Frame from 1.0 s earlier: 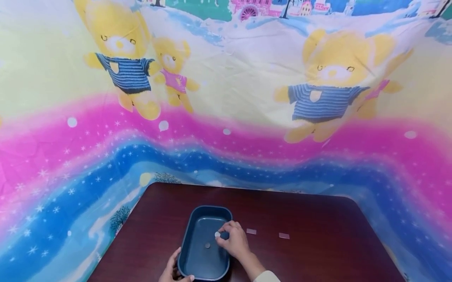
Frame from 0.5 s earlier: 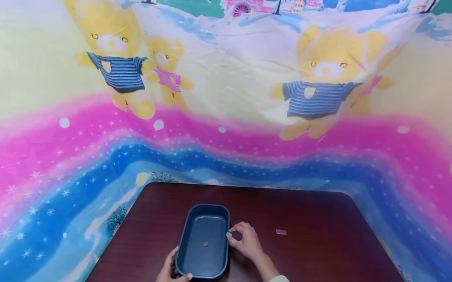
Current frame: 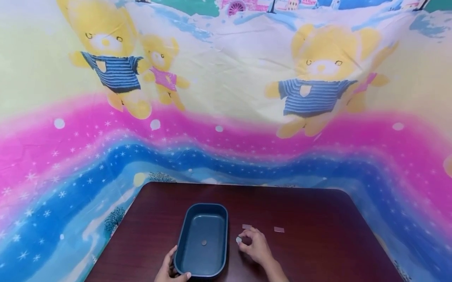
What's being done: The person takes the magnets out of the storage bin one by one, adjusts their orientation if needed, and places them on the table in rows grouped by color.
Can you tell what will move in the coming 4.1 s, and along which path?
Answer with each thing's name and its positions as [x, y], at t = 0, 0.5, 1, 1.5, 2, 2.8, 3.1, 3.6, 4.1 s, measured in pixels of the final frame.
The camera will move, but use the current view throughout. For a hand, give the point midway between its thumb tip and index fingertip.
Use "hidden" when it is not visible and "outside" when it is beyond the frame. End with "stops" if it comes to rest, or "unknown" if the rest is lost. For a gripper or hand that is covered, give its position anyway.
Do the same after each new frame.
small round gray magnet: [239, 240] [246, 246] [247, 253] stops
right hand: [242, 243] [248, 249] [250, 256] [249, 258] [248, 253] [245, 240] [238, 237] [225, 233] [214, 235]

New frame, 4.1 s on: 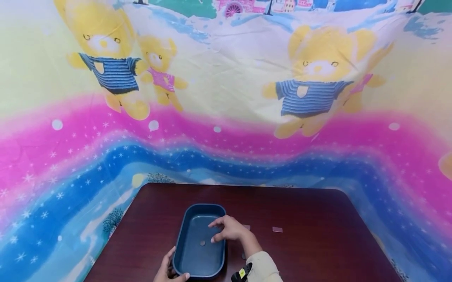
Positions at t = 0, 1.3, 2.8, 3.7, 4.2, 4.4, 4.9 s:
small round gray magnet: [203, 243] hidden hidden [197, 239] [201, 242] [204, 241] [219, 245]
right hand: [212, 235] [200, 242] [206, 247] [199, 242] [201, 244] [205, 244] [221, 247]

